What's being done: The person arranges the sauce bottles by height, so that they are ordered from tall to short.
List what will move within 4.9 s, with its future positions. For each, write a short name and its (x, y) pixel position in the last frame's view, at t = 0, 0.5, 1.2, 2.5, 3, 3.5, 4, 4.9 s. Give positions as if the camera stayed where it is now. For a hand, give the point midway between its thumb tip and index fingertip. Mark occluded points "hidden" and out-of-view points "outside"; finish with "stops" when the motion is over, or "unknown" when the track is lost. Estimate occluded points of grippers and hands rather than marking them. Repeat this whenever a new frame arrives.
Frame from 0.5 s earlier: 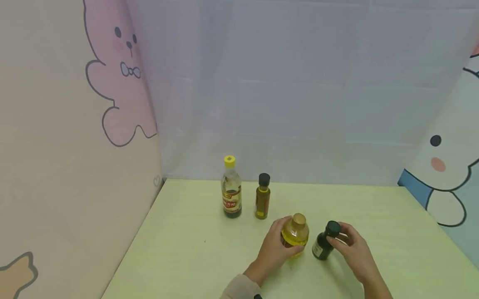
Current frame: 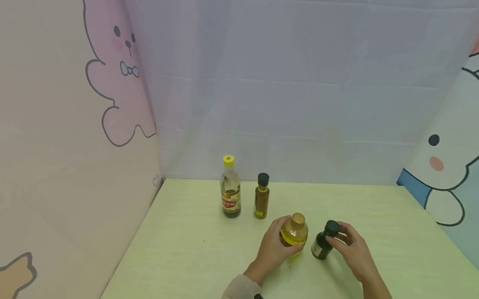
wide yellow oil bottle with gold cap: (294, 234) (294, 234) (296, 226) (293, 209) (293, 205) stops
left hand: (296, 230) (296, 230) (297, 222) (293, 206) (293, 203) stops

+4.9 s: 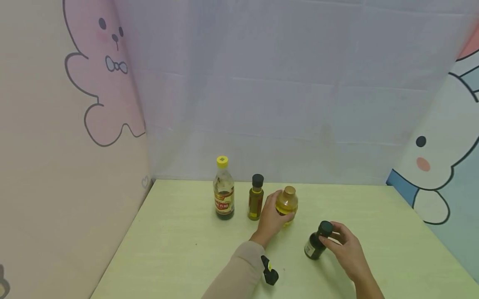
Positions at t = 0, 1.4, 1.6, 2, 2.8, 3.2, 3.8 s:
small dark bottle with green cap: (317, 241) (319, 218) (318, 216) (316, 212) stops
right hand: (321, 229) (325, 206) (324, 204) (322, 202) (319, 199) stops

